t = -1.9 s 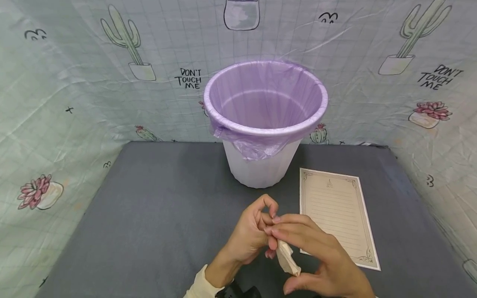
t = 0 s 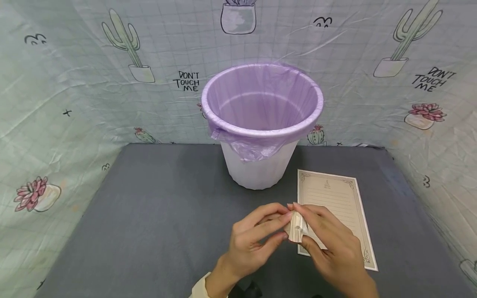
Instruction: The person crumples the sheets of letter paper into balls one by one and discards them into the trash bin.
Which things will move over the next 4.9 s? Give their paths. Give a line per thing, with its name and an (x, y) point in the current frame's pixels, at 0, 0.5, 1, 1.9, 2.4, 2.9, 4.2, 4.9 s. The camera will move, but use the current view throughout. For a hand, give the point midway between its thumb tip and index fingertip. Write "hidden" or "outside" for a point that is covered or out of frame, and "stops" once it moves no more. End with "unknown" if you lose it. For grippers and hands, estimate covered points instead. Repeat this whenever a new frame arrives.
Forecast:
crumpled beige paper ball: (297, 228) (288, 232) (276, 233) (299, 232) (290, 238) (279, 219) (274, 192) (274, 200)
left hand: (289, 227) (287, 234) (277, 233) (291, 235) (282, 242) (278, 220) (271, 194) (271, 202)
right hand: (294, 223) (288, 226) (273, 232) (297, 230) (292, 236) (281, 220) (272, 190) (276, 200)

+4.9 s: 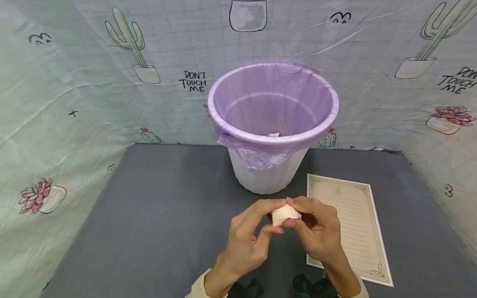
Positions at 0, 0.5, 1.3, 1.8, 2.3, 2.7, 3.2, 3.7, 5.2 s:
crumpled beige paper ball: (285, 215) (276, 208) (288, 218) (280, 206) (276, 208) (280, 217) (285, 219) (286, 206) (340, 169)
left hand: (282, 218) (276, 209) (288, 219) (279, 208) (274, 209) (279, 217) (279, 220) (280, 208) (231, 118)
right hand: (287, 216) (286, 211) (294, 225) (284, 206) (283, 204) (287, 220) (294, 225) (295, 212) (355, 164)

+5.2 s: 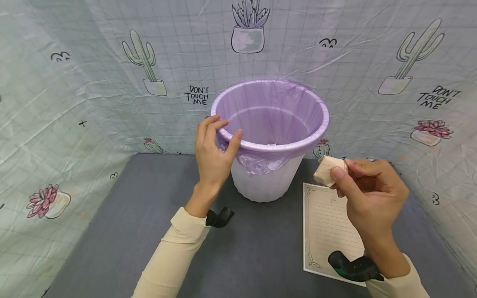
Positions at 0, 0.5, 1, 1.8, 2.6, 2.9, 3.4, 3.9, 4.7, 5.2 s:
crumpled beige paper ball: (329, 171) (319, 120) (293, 95) hidden hidden hidden hidden hidden hidden hidden
left hand: (232, 127) (231, 129) (231, 130) (231, 131) (226, 147) (248, 183) (290, 209) (300, 211) (302, 214) (301, 206)
right hand: (341, 167) (329, 116) (299, 91) (312, 108) (353, 176) (365, 197) (372, 213) (369, 220) (373, 210) (383, 207)

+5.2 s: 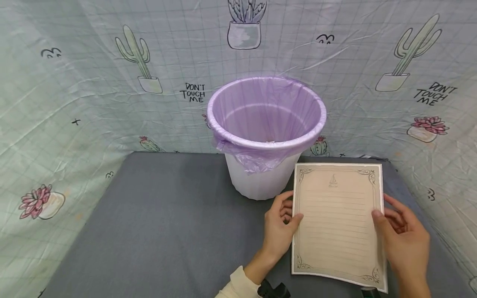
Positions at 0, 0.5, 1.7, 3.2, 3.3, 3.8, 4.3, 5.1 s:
lined beige letter paper sheet: (338, 223) (338, 211) (314, 227) (304, 214) (306, 214) (306, 217) (306, 236) (294, 232)
left hand: (299, 204) (299, 204) (294, 207) (297, 209) (299, 209) (295, 206) (299, 216) (266, 210)
right hand: (380, 204) (362, 209) (318, 214) (333, 205) (335, 204) (338, 209) (316, 223) (321, 228)

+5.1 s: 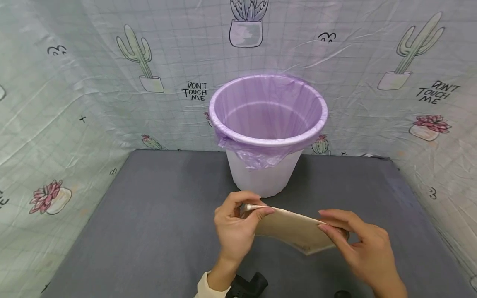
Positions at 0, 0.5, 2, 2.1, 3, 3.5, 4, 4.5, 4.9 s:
lined beige letter paper sheet: (294, 227) (313, 235) (297, 219) (300, 219) (293, 216) (298, 244) (299, 233) (294, 217) (285, 228)
left hand: (267, 206) (289, 207) (274, 196) (276, 198) (275, 195) (286, 211) (279, 203) (273, 202) (272, 209)
right hand: (321, 224) (347, 209) (319, 209) (323, 209) (314, 215) (311, 227) (298, 224) (286, 227) (303, 225)

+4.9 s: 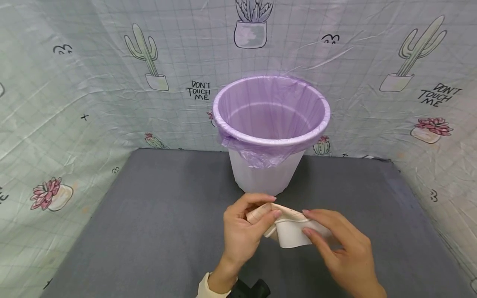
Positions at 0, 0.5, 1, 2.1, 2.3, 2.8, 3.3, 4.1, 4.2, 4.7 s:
lined beige letter paper sheet: (289, 225) (298, 230) (311, 223) (290, 213) (291, 209) (304, 209) (305, 215) (308, 215) (308, 216) (300, 216)
left hand: (276, 207) (286, 221) (291, 227) (282, 213) (289, 218) (279, 214) (283, 217) (291, 207) (294, 206) (296, 209)
right hand: (307, 222) (321, 226) (318, 218) (286, 223) (294, 221) (333, 193) (315, 198) (324, 189) (326, 189) (310, 193)

